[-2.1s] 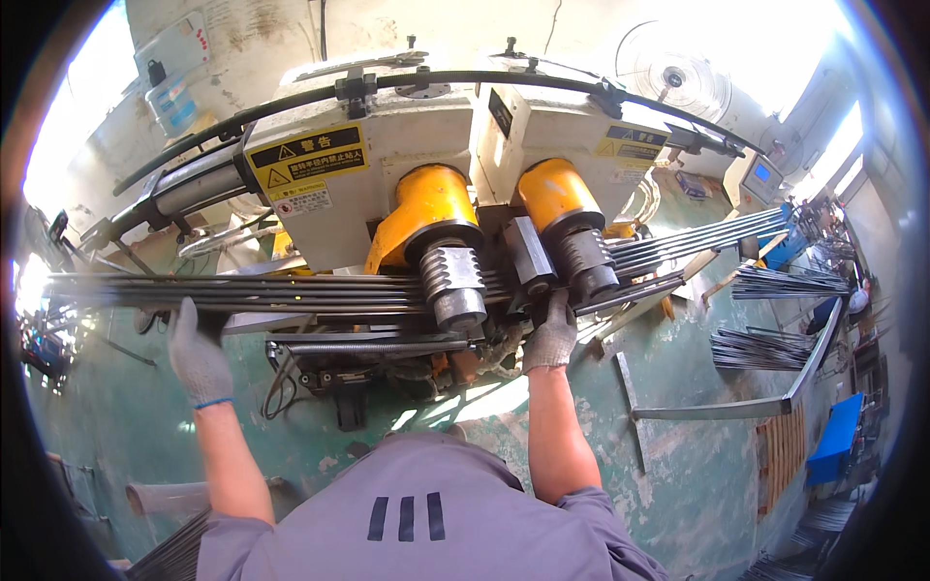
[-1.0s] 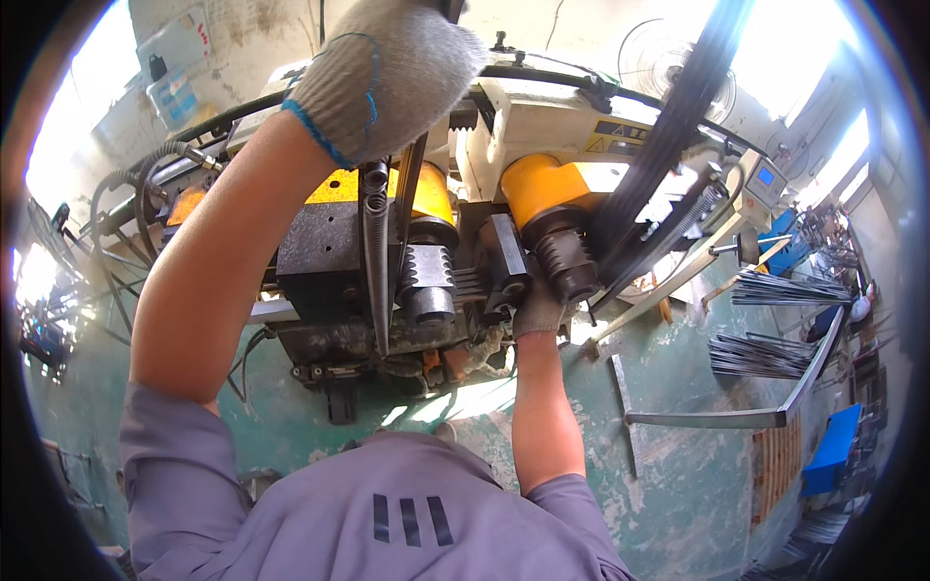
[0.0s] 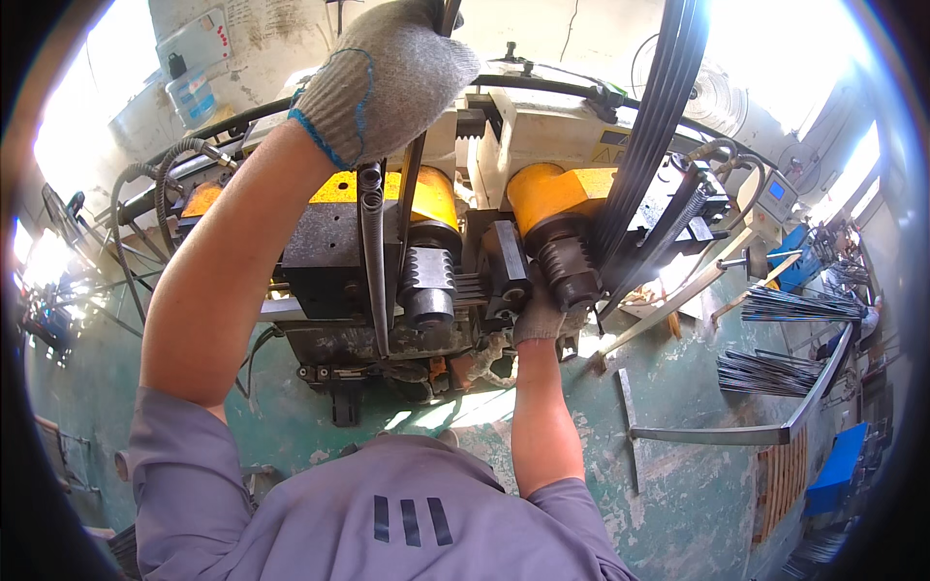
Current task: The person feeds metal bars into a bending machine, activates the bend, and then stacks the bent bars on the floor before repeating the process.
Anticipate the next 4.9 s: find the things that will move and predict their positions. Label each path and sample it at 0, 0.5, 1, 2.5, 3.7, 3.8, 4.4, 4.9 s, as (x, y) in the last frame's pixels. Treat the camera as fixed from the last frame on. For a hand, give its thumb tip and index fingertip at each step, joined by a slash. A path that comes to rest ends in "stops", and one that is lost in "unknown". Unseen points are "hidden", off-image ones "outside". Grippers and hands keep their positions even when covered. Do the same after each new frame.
bundle of metal bars: (471, 288) (470, 288) (472, 299) (547, 361) hidden hidden hidden hidden
left hand: (459, 56)/(450, 34) (459, 58)/(453, 34) (420, 92)/(428, 72) (286, 128)/(303, 111) unknown
right hand: (533, 267)/(550, 257) (529, 269)/(544, 259) (524, 286)/(522, 275) (555, 331)/(557, 326) unknown

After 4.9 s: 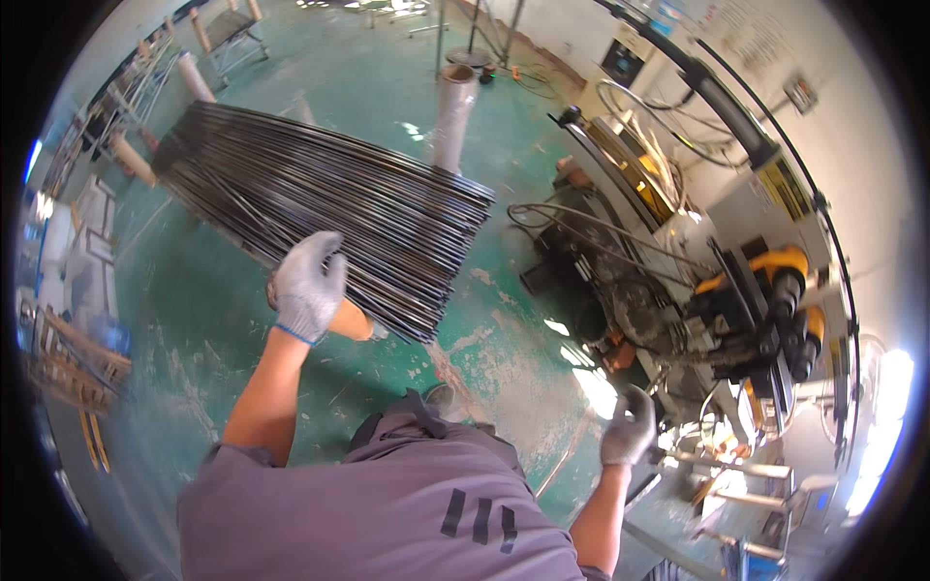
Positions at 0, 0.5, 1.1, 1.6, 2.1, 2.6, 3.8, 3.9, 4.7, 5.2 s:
bundle of metal bars: hidden hidden hidden hidden hidden (336, 163) (540, 260) (577, 243) (732, 286) (745, 286)
left hand: (336, 256)/(335, 239) (295, 258)/(287, 247) (287, 267)/(284, 260) (288, 263)/(285, 256) (294, 260)/(290, 257) (301, 258)/(295, 260) (504, 179)/(514, 185) (534, 138)/(537, 137) (696, 153)/(701, 155) (692, 178)/(697, 183)
right hand: (623, 400)/(631, 390) (477, 245)/(486, 224) (444, 213)/(457, 206) (452, 215)/(458, 213) (450, 232)/(456, 230) (435, 218)/(436, 224) (675, 410)/(678, 415) (701, 434)/(704, 428) (753, 399)/(752, 397) (759, 335)/(758, 341)

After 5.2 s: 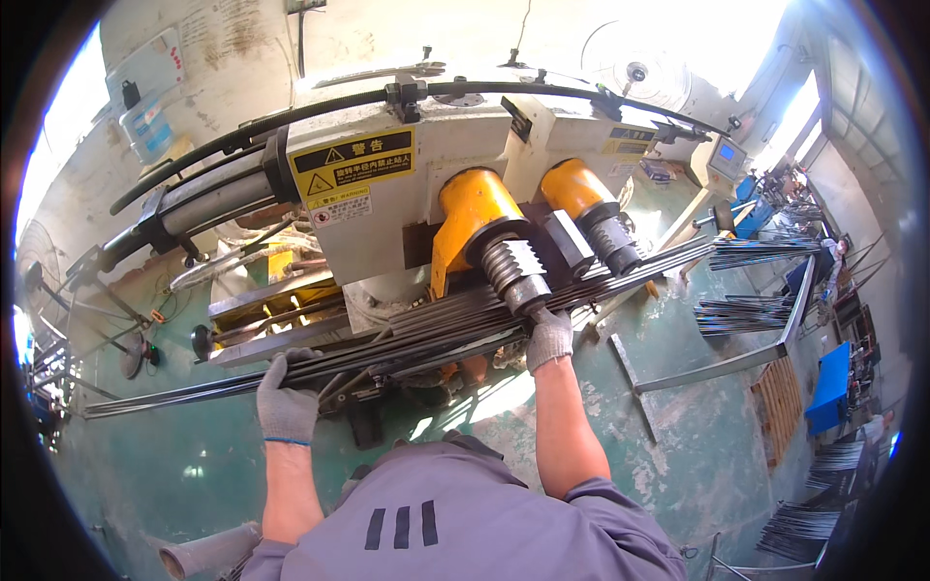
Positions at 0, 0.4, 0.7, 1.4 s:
left hand: (281, 359)/(289, 352) (251, 359)/(264, 351) (294, 348)/(310, 344) (250, 356)/(263, 359)
right hand: (533, 299)/(538, 292) (538, 301)/(533, 291) (496, 301)/(498, 295) (539, 291)/(524, 279)

